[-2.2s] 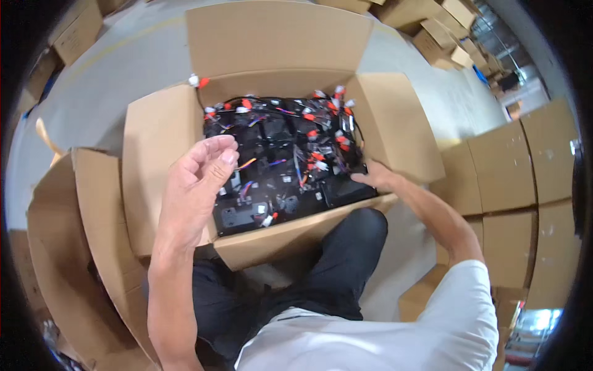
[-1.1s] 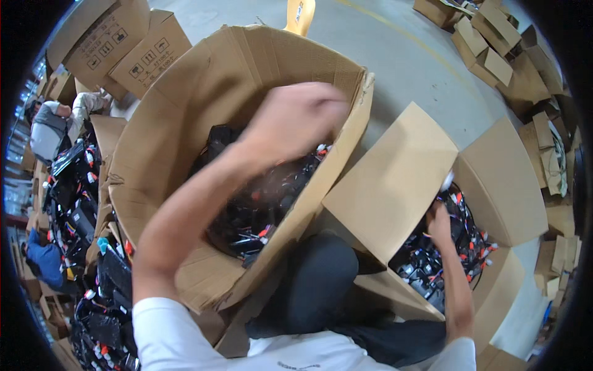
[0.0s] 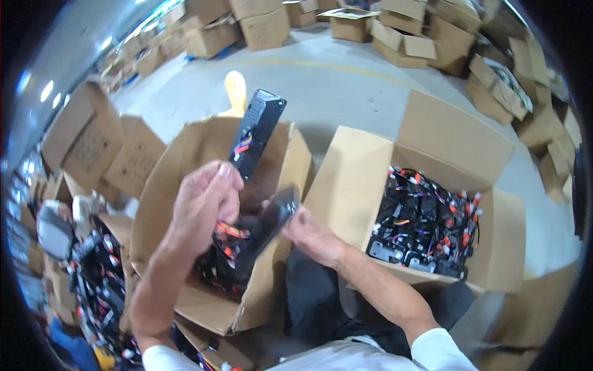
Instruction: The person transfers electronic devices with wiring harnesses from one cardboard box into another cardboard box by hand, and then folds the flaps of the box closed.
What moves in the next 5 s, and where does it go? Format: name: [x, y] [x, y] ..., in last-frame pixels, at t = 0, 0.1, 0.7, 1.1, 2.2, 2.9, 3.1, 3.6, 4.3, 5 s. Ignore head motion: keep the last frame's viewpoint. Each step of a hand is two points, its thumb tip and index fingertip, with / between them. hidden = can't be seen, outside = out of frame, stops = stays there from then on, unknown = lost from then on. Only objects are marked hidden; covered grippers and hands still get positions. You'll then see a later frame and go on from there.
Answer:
pair of black display units with wiring harnesses: [261, 185] [292, 214] [386, 250] [393, 279] [385, 338] [471, 192] [466, 209] [457, 193] [470, 205] [470, 205]
pair of black display units with wiring harnesses: hidden hidden hidden hidden hidden hidden hidden hidden [236, 208] [224, 185]
left hand: [227, 165]/[237, 187] [254, 176]/[268, 202] [404, 274]/[397, 281] [385, 264]/[372, 281] [378, 347]/[373, 328] [486, 199]/[481, 201] [483, 213]/[475, 213] [469, 202]/[454, 196] [247, 209]/[237, 212] [213, 150]/[208, 171]
right hand: [291, 220]/[274, 202] [312, 241]/[275, 216] [412, 248]/[393, 248] [425, 280]/[406, 264] [413, 303]/[409, 302] [464, 267]/[474, 255] [457, 271]/[461, 258] [417, 265]/[419, 254] [401, 254]/[400, 255] [310, 218]/[331, 166]

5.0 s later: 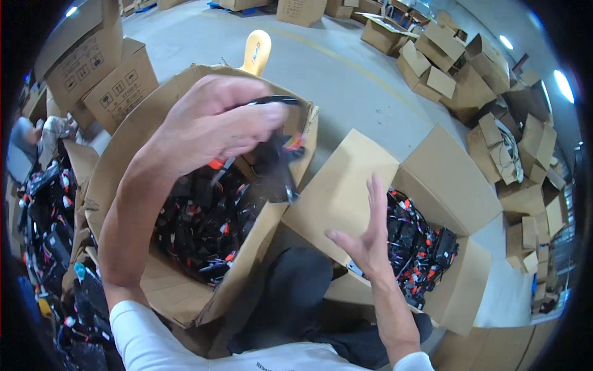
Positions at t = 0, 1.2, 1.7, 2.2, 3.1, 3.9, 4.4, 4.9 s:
pair of black display units with wiring harnesses: [275, 167] [381, 230] [373, 204] [367, 320] [382, 321] [385, 291] [369, 268] [451, 231]
left hand: [277, 109]/[256, 137] [222, 193]/[217, 190] [375, 213]/[372, 186] [378, 335]/[377, 301] [392, 297]/[396, 300] [374, 325]/[366, 296] [381, 276]/[368, 253] [453, 231]/[450, 228]
right hand: [332, 228]/[376, 181] [411, 201]/[397, 199] [455, 163]/[443, 185] [414, 316]/[408, 302] [423, 321]/[421, 320] [421, 327]/[420, 303] [363, 341]/[359, 328] [468, 293]/[478, 288]

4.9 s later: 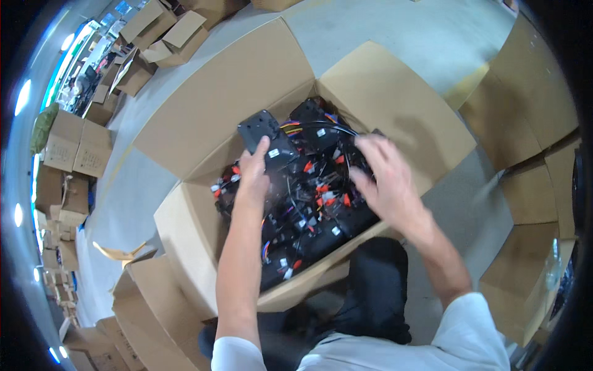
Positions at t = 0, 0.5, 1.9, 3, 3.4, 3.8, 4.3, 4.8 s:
pair of black display units with wiring harnesses: [268, 141] [311, 141] [300, 139] stops
pair of black display units with wiring harnesses: hidden hidden [193, 311] [103, 368] outside outside outside outside
left hand: [267, 138]/[267, 137] [300, 136]/[303, 148] [203, 305]/[199, 304] unknown
right hand: [357, 174]/[362, 144] [375, 200]/[375, 196] [352, 206]/[361, 209] [166, 369]/[144, 330] outside/[146, 357] [119, 368]/outside [131, 370]/[138, 367] [145, 370]/outside

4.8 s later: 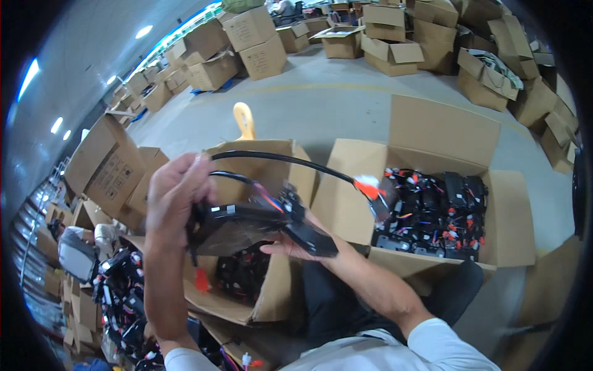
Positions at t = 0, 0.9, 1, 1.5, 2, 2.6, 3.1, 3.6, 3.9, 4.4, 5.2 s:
pair of black display units with wiring harnesses: [259, 227] [430, 220] [429, 222] [440, 232] [420, 245] [425, 243] [431, 231] [440, 173] [432, 180] [409, 172] [434, 186]
left hand: [206, 155]/[212, 169] [410, 180]/[412, 189] [413, 181]/[415, 192] [403, 234]/[402, 229] [422, 251]/[407, 237] [418, 238]/[417, 230] [443, 246]/[429, 227] [435, 176]/[432, 177] [437, 177]/[430, 178] [444, 183]/[429, 187] [264, 265]/[264, 258]
right hand: [291, 198]/[262, 207] [461, 222]/[451, 199] [461, 223]/[451, 201] [472, 226]/[465, 221] [440, 247]/[452, 236] [425, 253]/[413, 244] [451, 253]/[436, 235] [492, 207]/[489, 204] [496, 182]/[487, 181] [451, 209]/[454, 201] [376, 257]/[383, 246]

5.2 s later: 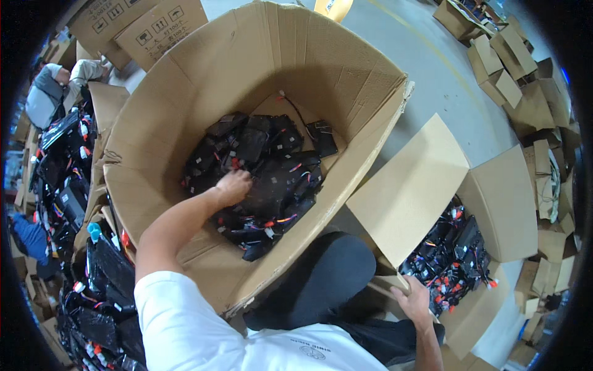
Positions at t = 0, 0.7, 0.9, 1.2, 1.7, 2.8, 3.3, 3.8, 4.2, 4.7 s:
pair of black display units with wiring harnesses: [259, 188] [254, 200] [283, 216] [474, 215] [423, 319] [439, 311] [441, 307] [423, 310] [446, 315] [500, 259]
left hand: [246, 196]/[249, 184] [256, 173]/[233, 181] [293, 164]/[247, 190] unknown
right hand: [394, 290]/[405, 280] [398, 294]/[412, 282] [400, 296]/[412, 284] [452, 284]/[457, 244] [452, 308]/[443, 293] [473, 365]/[488, 361] [457, 351]/[462, 351] [468, 357]/[496, 330] [476, 351]/[483, 336] [464, 352]/[459, 334]

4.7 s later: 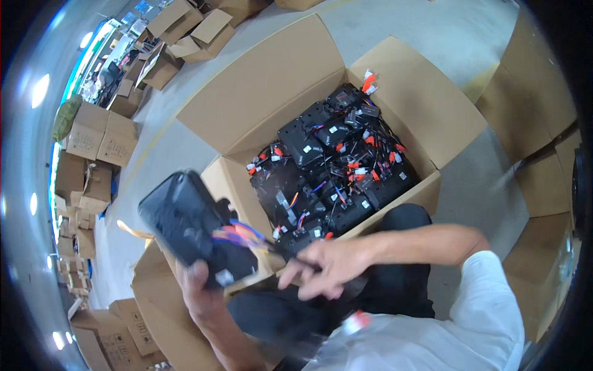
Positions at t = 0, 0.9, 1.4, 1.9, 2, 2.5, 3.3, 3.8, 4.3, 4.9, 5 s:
pair of black display units with wiring harnesses: [198, 230] [255, 164] [274, 159] stops
pair of black display units with wiring harnesses: hidden hidden [214, 344] [232, 337] [220, 343] [121, 366] outside [238, 308] [265, 315] [191, 300] [178, 247]
left hand: [203, 264]/[204, 227] [267, 163]/[267, 170] [187, 314]/[188, 315] [238, 344]/[235, 341] [225, 349]/[222, 346] [134, 356]/[131, 343] [38, 283]/[49, 262] [222, 310]/[225, 292] [261, 319]/[252, 288] [220, 312]/[215, 279] [197, 257]/[201, 227]
right hand: [304, 289]/[286, 279] [277, 174]/[264, 160] [298, 206]/[281, 189] [311, 228]/[316, 222] [309, 228]/[314, 222] [179, 334]/[163, 312] [230, 362]/[199, 338] [284, 310]/[267, 271] [307, 315]/[290, 286] [279, 333]/[238, 253] [266, 299]/[249, 262]

